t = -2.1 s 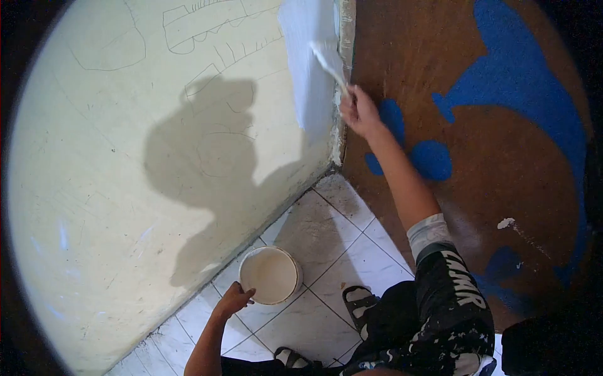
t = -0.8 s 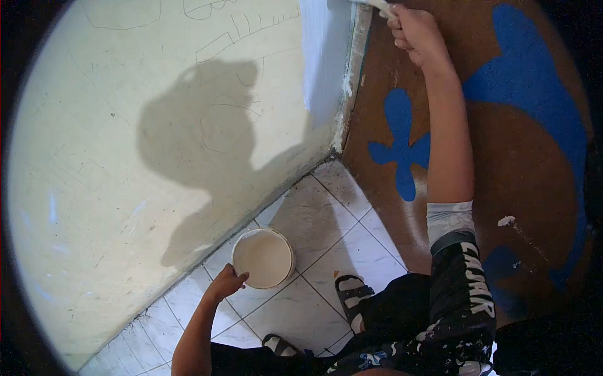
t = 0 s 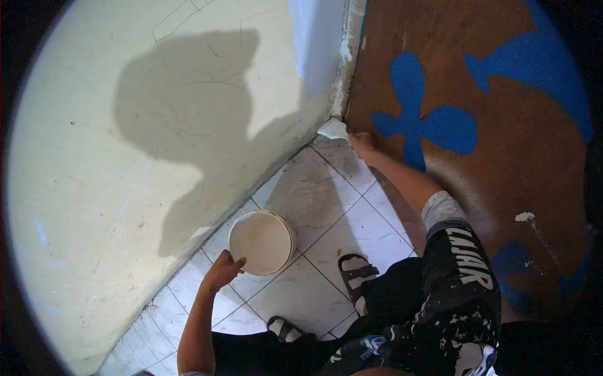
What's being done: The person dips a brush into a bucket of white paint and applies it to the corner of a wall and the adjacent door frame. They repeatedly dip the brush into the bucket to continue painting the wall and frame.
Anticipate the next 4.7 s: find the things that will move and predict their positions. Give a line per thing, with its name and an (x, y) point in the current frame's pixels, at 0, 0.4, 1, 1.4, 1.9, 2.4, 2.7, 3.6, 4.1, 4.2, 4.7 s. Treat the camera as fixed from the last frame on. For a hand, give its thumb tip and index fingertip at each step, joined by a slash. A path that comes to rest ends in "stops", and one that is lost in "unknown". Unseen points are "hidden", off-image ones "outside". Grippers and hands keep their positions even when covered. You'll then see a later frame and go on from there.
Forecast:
white paint brush: (336, 131) (333, 125) (337, 85) (361, 10) (333, 120) (335, 112) (340, 68) (336, 138) (332, 131) (331, 129) (335, 103)
right hand: (348, 131)/(348, 141) (341, 125)/(348, 129) (348, 82)/(352, 93) (379, 32)/(367, 38) (347, 127)/(344, 137) (343, 112)/(350, 113) (352, 67)/(355, 76) (346, 145)/(349, 138) (339, 138)/(343, 130) (337, 135)/(341, 126) (339, 106)/(345, 101)

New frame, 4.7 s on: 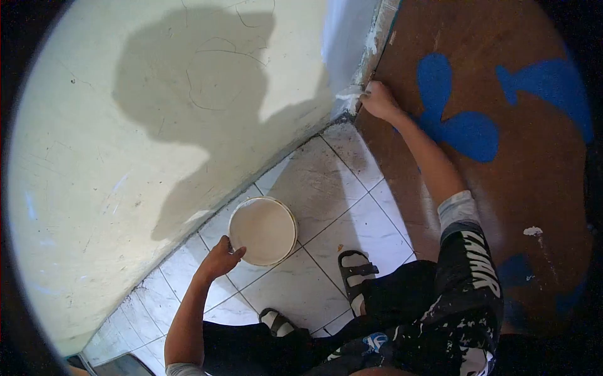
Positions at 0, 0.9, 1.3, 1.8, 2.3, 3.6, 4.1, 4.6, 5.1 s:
white paint brush: (354, 94) (334, 124) (345, 104) (357, 29) (336, 132) (336, 115) (331, 136) (333, 114) (328, 110)
right hand: (359, 98)/(365, 94) (338, 130)/(345, 123) (355, 114)/(362, 110) (367, 61)/(371, 53) (345, 145)/(348, 136) (344, 132)/(350, 122) (339, 147)/(341, 135) (339, 119)/(342, 107) (337, 106)/(343, 99)

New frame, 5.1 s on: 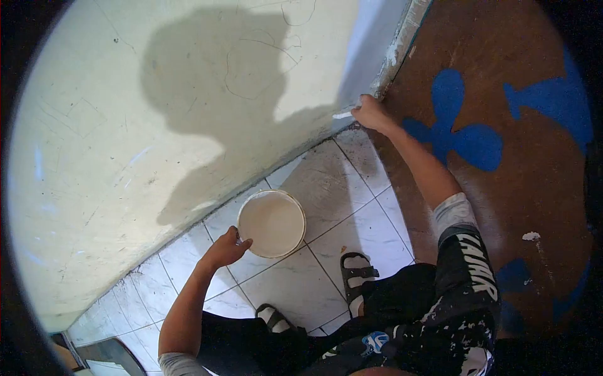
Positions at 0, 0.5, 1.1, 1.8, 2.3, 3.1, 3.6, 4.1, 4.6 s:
white paint brush: (346, 114) (391, 39) (345, 136) (343, 127) (376, 65) (393, 9) (331, 55) (343, 131) (277, 218)
right hand: (354, 111)/(361, 105) (401, 65)/(405, 60) (353, 150)/(360, 140) (358, 127)/(353, 120) (395, 77)/(395, 67) (418, 24)/(418, 10) (342, 97)/(347, 74) (356, 143)/(356, 134) (299, 212)/(289, 205)

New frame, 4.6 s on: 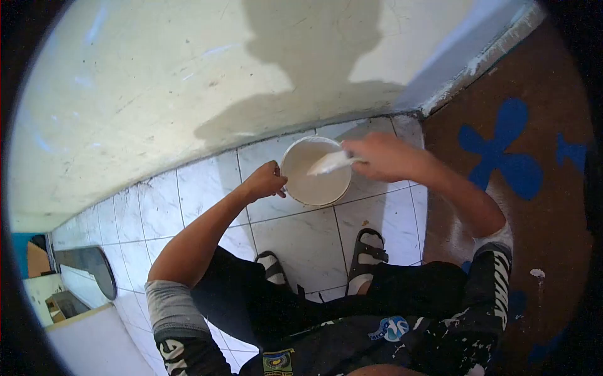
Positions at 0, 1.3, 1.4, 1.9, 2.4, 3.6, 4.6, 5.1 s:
white paint brush: (335, 162) (317, 173) (319, 168) (342, 157) (356, 126) hidden (483, 40) hidden
white paint bucket: (316, 171) (316, 173) (314, 171) (305, 169) (299, 171) stops
left hand: (285, 178)/(279, 178) (289, 171)/(282, 167) (286, 169)/(278, 166) (271, 168)/(266, 164) (266, 171)/(260, 167) (269, 174)/(259, 164) stops
right hand: (360, 164)/(352, 154) (331, 171)/(329, 164) (336, 165)/(339, 160) (369, 155)/(371, 163) (384, 135)/(382, 144) unknown

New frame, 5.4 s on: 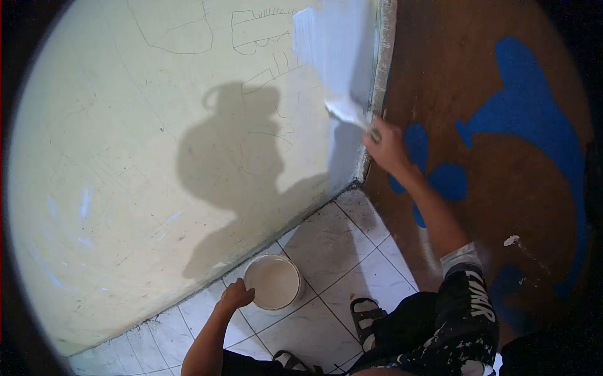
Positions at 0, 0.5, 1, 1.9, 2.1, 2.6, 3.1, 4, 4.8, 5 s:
white paint brush: (351, 115) (327, 42) (332, 186) (339, 79) (335, 145) (330, 176) (340, 84) (333, 195) (362, 72) (341, 122)
right hand: (367, 133)/(373, 122) (343, 76)/(352, 62) (343, 197)/(344, 188) (353, 109)/(361, 100) (343, 171)/(348, 164) (340, 185)/(341, 173) (356, 106)/(361, 94) (344, 201)/(345, 194) (365, 86)/(368, 79) (351, 145)/(356, 137)

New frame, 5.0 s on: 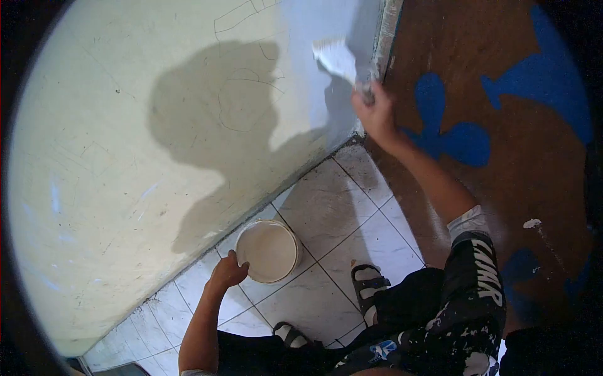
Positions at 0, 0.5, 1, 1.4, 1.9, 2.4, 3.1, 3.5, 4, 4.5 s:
white paint brush: (344, 66) (334, 150) (351, 65) (326, 130) (318, 177) (284, 246) (286, 246) (289, 246) (299, 233) (303, 229)
white paint bucket: (268, 251) (268, 252) (267, 251) (267, 251) (267, 250) (276, 247) stops
left hand: (247, 265)/(232, 258) (248, 267)/(232, 259) (246, 265)/(233, 258) (245, 264)/(233, 259) (238, 261)/(233, 261) (252, 255)/(248, 257) (260, 252)/(256, 253) (259, 252)/(256, 253) stops
right hand: (356, 93)/(362, 84) (344, 156)/(343, 143) (367, 86)/(373, 77) (335, 150)/(342, 145) (334, 184)/(338, 179) (303, 244)/(294, 238) (296, 248)/(292, 245) (299, 241)/(293, 235) (311, 219)/(318, 220) (318, 215)/(321, 215)

